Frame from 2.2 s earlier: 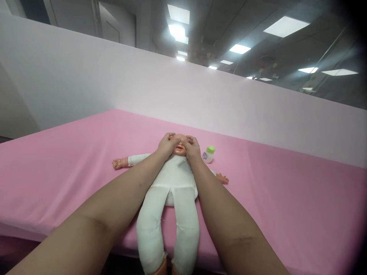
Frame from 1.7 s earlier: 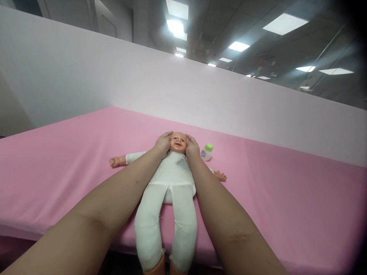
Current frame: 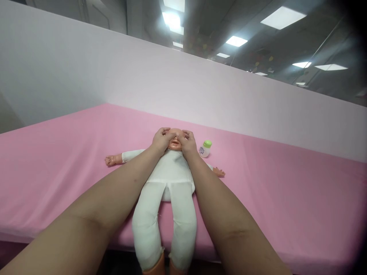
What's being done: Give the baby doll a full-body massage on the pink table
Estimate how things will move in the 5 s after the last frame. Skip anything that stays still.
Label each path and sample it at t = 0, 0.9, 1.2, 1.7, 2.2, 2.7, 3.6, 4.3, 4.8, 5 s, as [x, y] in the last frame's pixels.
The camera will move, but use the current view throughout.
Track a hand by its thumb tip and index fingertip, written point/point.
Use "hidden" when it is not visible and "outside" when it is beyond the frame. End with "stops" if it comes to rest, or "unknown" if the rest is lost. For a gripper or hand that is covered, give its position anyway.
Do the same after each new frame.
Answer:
left hand: [176, 135]/[171, 130] [174, 141]/[170, 135] [172, 140]/[169, 136] [167, 135]/[167, 136] [166, 134]/[166, 136] [166, 134]/[165, 137] [171, 145]/[168, 138] [164, 139]/[164, 136] [172, 145]/[168, 141] [171, 144]/[168, 141]
right hand: [178, 135]/[183, 131] [171, 147]/[185, 131] [169, 146]/[184, 131] [179, 135]/[182, 134] [179, 136]/[182, 136] [178, 136]/[179, 137] [172, 146]/[177, 139] [180, 142]/[180, 138] [173, 146]/[178, 140] [176, 145]/[178, 139]

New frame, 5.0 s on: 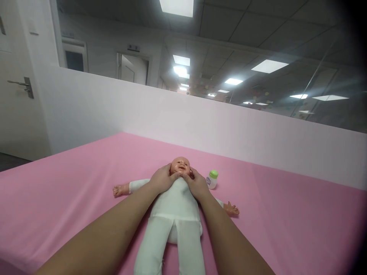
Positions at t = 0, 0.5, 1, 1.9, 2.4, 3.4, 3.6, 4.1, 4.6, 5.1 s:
left hand: [180, 172]/[176, 169] [174, 167]/[176, 168] [178, 171]/[177, 169] [179, 169]/[178, 170] [179, 170]/[177, 168] [181, 172]/[178, 167] [177, 170]/[176, 166] [180, 171]/[176, 166] [174, 166]/[175, 167] [181, 174]/[174, 167]

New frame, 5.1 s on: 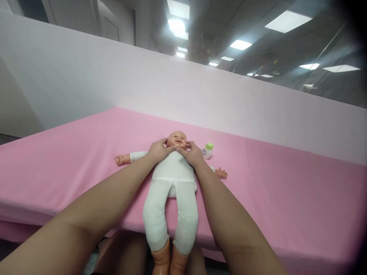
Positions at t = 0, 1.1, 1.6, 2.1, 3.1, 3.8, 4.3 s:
right hand: [178, 148]/[185, 143] [201, 150]/[211, 139] [201, 154]/[207, 140] [202, 152]/[209, 139] [170, 171]/[175, 145] [165, 185]/[171, 149] [164, 191]/[165, 157]

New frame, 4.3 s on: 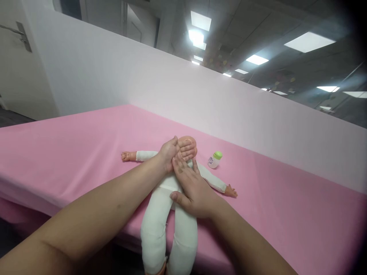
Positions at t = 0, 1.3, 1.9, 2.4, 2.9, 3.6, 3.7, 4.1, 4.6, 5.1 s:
left hand: [176, 136]/[191, 141] [183, 139]/[198, 144] [178, 135]/[195, 142] [178, 137]/[192, 141] unknown
right hand: [169, 194]/[175, 158] [178, 174]/[189, 147] [175, 181]/[180, 152] [177, 176]/[182, 153] [173, 181]/[183, 153] [193, 173]/[187, 176] [201, 166]/[195, 170] [196, 197]/[186, 190] [188, 187]/[186, 163] [200, 166]/[193, 159]

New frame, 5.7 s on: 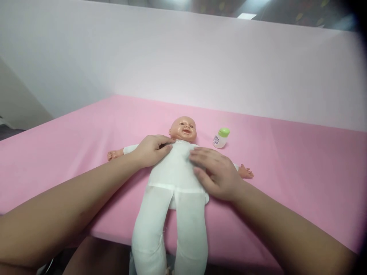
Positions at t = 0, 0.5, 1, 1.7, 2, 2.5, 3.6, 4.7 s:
left hand: [172, 147]/[178, 142] [172, 149]/[178, 143] [176, 152]/[181, 143] [185, 164]/[195, 153] [178, 153]/[184, 142] [174, 147]/[181, 142] [191, 189]/[209, 178] [176, 149]/[183, 142]
right hand: [198, 170]/[188, 159] [181, 209]/[169, 174] [190, 171]/[190, 149] [198, 158]/[199, 162] [198, 159]/[197, 158] [182, 223]/[166, 184] [199, 154]/[194, 147] [184, 213]/[169, 173]

